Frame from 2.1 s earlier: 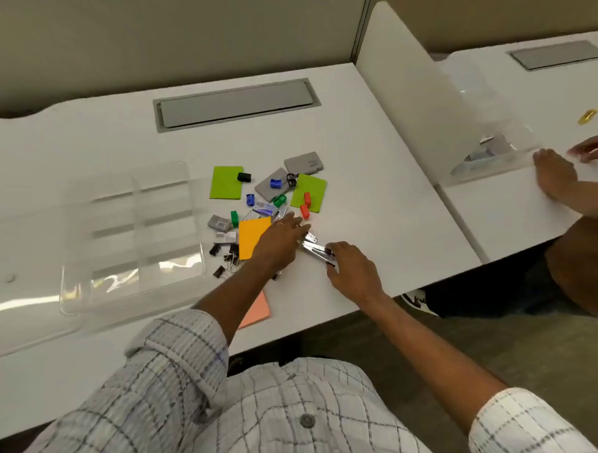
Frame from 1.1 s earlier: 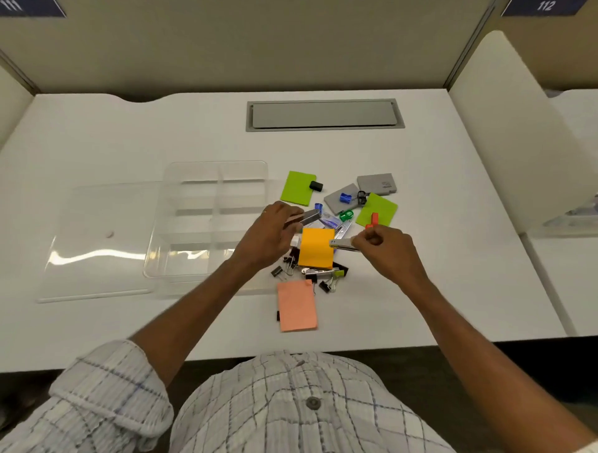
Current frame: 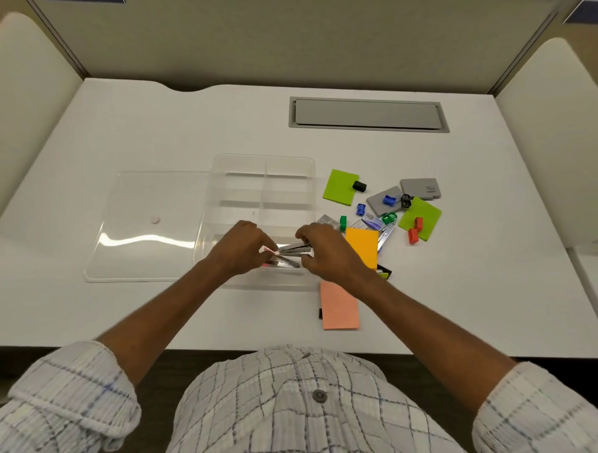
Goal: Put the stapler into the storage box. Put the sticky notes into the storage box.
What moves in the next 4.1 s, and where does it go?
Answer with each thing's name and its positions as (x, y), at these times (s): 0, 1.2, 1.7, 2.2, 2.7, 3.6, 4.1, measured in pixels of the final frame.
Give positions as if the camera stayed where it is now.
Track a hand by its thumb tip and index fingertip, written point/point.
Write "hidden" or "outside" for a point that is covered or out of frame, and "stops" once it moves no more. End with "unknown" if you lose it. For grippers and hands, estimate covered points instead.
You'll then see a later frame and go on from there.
black and silver stapler: (295, 248) (282, 248) stops
green and silver stapler: (382, 275) (373, 273) (369, 272) (375, 258) (365, 241) (345, 237) (290, 263)
blue and silver stapler: (386, 235) (386, 235) (386, 235) (380, 244) (387, 247) (370, 253) (321, 230)
orange sticky note pad: (363, 248) (363, 248) (363, 239) (362, 233) (361, 228) stops
left hand: (274, 252)/(278, 246) (359, 274)/(364, 270) (352, 270)/(357, 262) (367, 260)/(367, 257) (364, 249)/(359, 240) (337, 249)/(330, 222) (277, 260)/(279, 256)
right hand: (304, 258)/(299, 238) (389, 273)/(388, 263) (394, 262)/(390, 256) (386, 254)/(378, 240) (388, 256)/(393, 248) (365, 250)/(366, 240) (326, 241)/(323, 221)

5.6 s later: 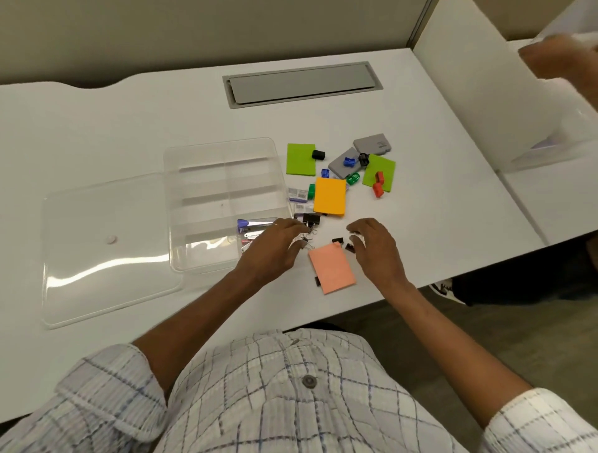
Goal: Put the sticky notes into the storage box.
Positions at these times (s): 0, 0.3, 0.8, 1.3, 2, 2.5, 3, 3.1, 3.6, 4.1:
orange sticky note pad: (330, 196) (330, 196) (331, 195) (335, 194) (346, 185) (338, 192) (338, 198) (339, 199) (338, 199) (347, 191)
red pencil sharpener: (379, 177) (379, 177) (379, 177) (379, 177) (379, 177) (379, 177) (375, 182) (374, 182) (369, 186) (369, 186)
left hand: (304, 241)/(310, 227) (330, 233)/(332, 219) (320, 223)/(315, 220) (311, 213)/(307, 202) (331, 186)/(327, 187) (323, 194)/(323, 184) (326, 200)/(323, 190) (327, 202)/(323, 190) (325, 206)/(323, 189) (337, 199)/(328, 185)
right hand: (357, 236)/(351, 228) (365, 229)/(359, 222) (333, 215)/(327, 199) (345, 214)/(336, 203) (368, 173)/(363, 168) (403, 192)/(389, 182) (398, 176)/(394, 165) (389, 175)/(391, 156) (385, 173)/(389, 155) (394, 181)/(390, 173)

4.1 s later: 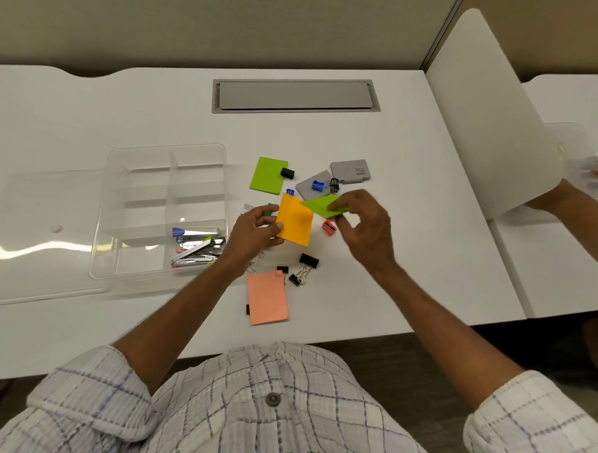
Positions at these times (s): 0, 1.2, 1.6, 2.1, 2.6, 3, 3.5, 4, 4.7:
orange sticky note pad: (294, 219) (230, 197) hidden hidden hidden hidden hidden hidden hidden
green sticky note pad: (323, 205) (242, 211) (194, 197) (179, 195) (176, 205) (181, 204) (187, 203) stops
pink sticky note pad: (267, 297) (267, 297) (267, 297) (267, 297) (267, 297) (267, 297) (267, 297) (267, 297) (273, 280)
left hand: (280, 226)/(277, 210) (226, 218)/(232, 200) (173, 190)/(174, 185) (171, 190)/(168, 184) (171, 194)/(178, 192) (187, 202)/(187, 196) (226, 186)/(231, 175) (265, 186)/(268, 178) (256, 194)/(261, 193)
right hand: (340, 218)/(335, 209) (266, 198)/(267, 184) (228, 196)/(230, 188) (220, 197)/(219, 192) (217, 201)/(218, 186) (222, 199)/(220, 194) (260, 196)/(259, 188) (290, 211)/(287, 201) (275, 272)/(275, 248)

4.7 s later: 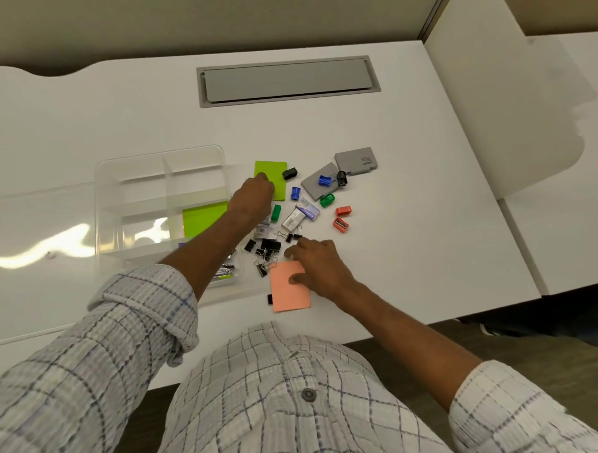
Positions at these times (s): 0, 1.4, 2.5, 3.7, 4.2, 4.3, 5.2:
green sticky note pad: (271, 179) (276, 169) (256, 195) hidden hidden hidden hidden
pink sticky note pad: (290, 286) (323, 208) (293, 170) (218, 201) (199, 203) (196, 208) (203, 223)
left hand: (261, 196)/(265, 193) (262, 168)/(261, 164) (245, 190)/(239, 170) (209, 196)/(213, 171) (173, 202)/(169, 190) (171, 204)/(168, 195) (198, 216)/(201, 209)
right hand: (291, 278)/(288, 253) (345, 201)/(347, 195) (322, 171)/(323, 159) (248, 193)/(247, 183) (225, 207)/(234, 198) (221, 211)/(229, 203) (260, 214)/(256, 207)

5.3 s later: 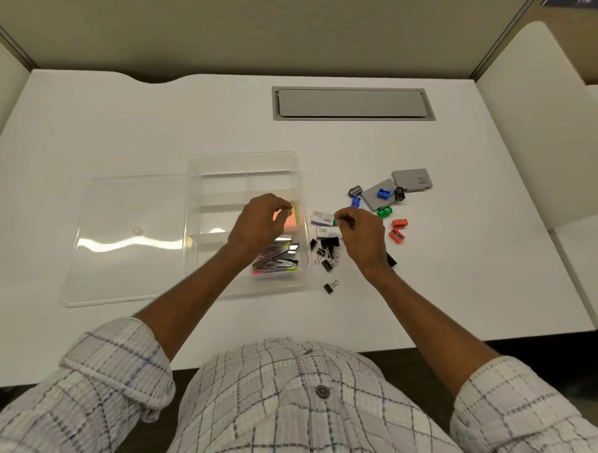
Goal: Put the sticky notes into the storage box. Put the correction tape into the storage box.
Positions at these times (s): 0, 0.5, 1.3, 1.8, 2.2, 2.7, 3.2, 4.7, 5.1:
grey and blue correction tape pack: (322, 219) (322, 217) (322, 214) (326, 208) (329, 203) (329, 209) (292, 210) (283, 176) (274, 174)
grey and blue correction tape pack: (327, 232) hidden hidden hidden hidden (328, 218) (286, 217) (274, 183) (274, 184)
grey and blue correction tape pack: (356, 226) (356, 226) (353, 230) (379, 220) (393, 218) (355, 205) (308, 201) (327, 187) (325, 191)
left hand: (287, 210)/(290, 207) (337, 226)/(341, 219) (327, 238)/(333, 226) (322, 220)/(327, 213) (337, 212)/(332, 197) (331, 202)/(340, 210) (288, 203)/(301, 210) (275, 180)/(277, 174) (263, 170)/(268, 162)
right hand: (342, 220)/(338, 214) (385, 248)/(383, 237) (362, 235)/(349, 220) (376, 227)/(378, 208) (382, 216)/(383, 210) (354, 216)/(355, 199) (308, 212)/(310, 192) (321, 195)/(330, 183) (320, 197)/(331, 184)

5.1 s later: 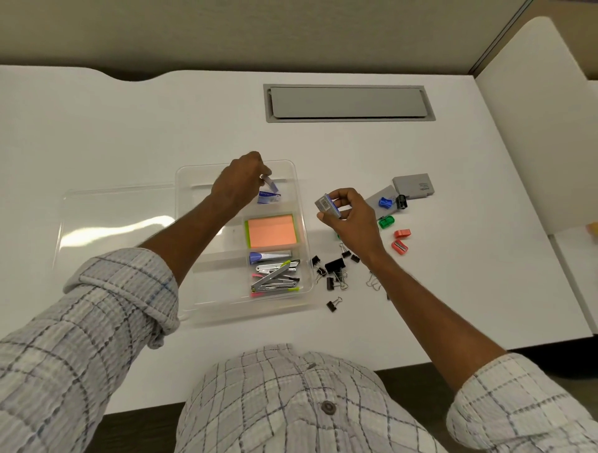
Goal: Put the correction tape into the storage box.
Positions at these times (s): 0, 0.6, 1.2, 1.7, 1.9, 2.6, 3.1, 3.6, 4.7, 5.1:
grey and blue correction tape pack: (328, 206) (312, 202) (301, 191) (287, 187) (282, 188) (275, 192) stops
grey and blue correction tape pack: (370, 230) (370, 230) (370, 230) (370, 230) (370, 230) (367, 231) (317, 201) (279, 185) (279, 195) (279, 198)
left hand: (259, 182)/(264, 173) (261, 196)/(269, 191) (277, 191)/(263, 191) (285, 177)/(285, 176) (274, 195)/(276, 176) (259, 188)/(266, 179) (277, 205)/(276, 175) (274, 193)/(269, 173) (311, 200)/(307, 185) (348, 254)/(348, 239)
right hand: (322, 213)/(333, 198) (316, 212)/(320, 198) (310, 200)/(311, 190) (299, 193)/(298, 184) (297, 196)/(296, 185) (365, 237)/(368, 223) (314, 211)/(323, 174) (284, 193)/(287, 161) (383, 256)/(384, 242) (392, 279)/(394, 267)

